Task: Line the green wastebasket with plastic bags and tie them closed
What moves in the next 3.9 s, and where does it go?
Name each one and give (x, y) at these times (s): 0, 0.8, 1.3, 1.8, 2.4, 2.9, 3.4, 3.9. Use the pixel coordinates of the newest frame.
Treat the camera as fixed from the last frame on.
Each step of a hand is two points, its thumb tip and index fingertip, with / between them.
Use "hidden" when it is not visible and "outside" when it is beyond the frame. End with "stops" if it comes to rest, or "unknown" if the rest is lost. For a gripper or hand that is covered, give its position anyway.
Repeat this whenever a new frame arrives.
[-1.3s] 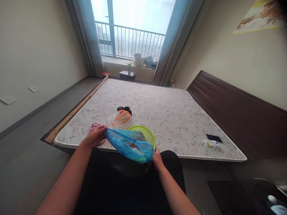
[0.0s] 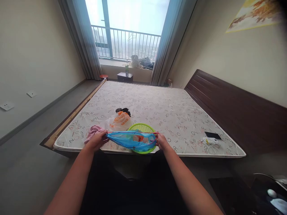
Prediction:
blue drawstring trash bag: (133, 141) (140, 138) (142, 145) (137, 137) (138, 139) (140, 140) (140, 140) (139, 142)
left hand: (109, 131)/(108, 132) (121, 124)/(118, 113) (144, 136)/(139, 136) (151, 143)/(148, 147) (150, 144)/(150, 136) (148, 143)/(150, 151) (140, 135)/(143, 133) (141, 138)/(143, 140)
right hand: (155, 132)/(152, 134) (153, 129)/(154, 131) (141, 135)/(138, 130) (149, 123)/(148, 123) (153, 123)/(152, 123) (153, 140)/(147, 127) (148, 137)/(143, 138) (152, 143)/(145, 141)

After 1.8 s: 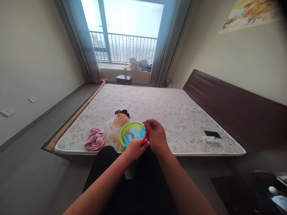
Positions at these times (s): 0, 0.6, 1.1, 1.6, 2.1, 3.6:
blue drawstring trash bag: (135, 137) (136, 139) (138, 140) (138, 140) (137, 142) (137, 144)
left hand: (149, 143)/(147, 146) (148, 144)/(148, 136) (145, 143)/(147, 150) (138, 135)/(141, 133) (139, 137)/(141, 140) (141, 143)/(146, 139)
right hand: (145, 123)/(144, 123) (148, 122)/(149, 123) (150, 139)/(144, 127) (145, 137)/(141, 138) (149, 142)/(143, 140) (147, 135)/(143, 138)

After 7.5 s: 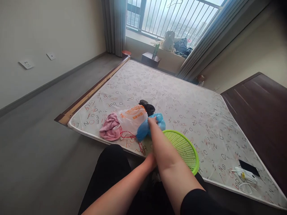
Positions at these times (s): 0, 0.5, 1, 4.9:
green plastic wastebasket: hidden hidden (177, 154) (161, 149)

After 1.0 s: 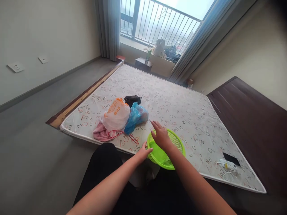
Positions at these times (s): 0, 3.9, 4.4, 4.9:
green plastic wastebasket: (166, 149) (152, 146) (152, 141) (148, 136)
pink cloth: (104, 132) hidden (171, 161) (171, 161)
right hand: (153, 132)/(151, 122) (165, 151)/(165, 143) (164, 147)/(163, 140) (159, 142)/(157, 138)

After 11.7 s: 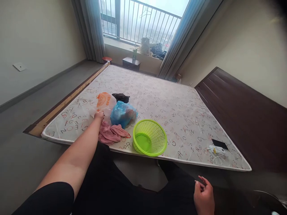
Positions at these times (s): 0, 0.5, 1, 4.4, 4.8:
white plastic bag with orange print: (104, 106) (111, 90) (158, 138) (152, 141) (146, 141)
left hand: (105, 105)/(105, 105) (130, 111)/(131, 102) (153, 148)/(163, 141) (142, 139)/(143, 131) (143, 138)/(143, 132)
right hand: (195, 180)/(200, 176) (194, 179)/(195, 174) (178, 178)/(182, 168) (158, 147)/(158, 143) (145, 144)/(144, 138)

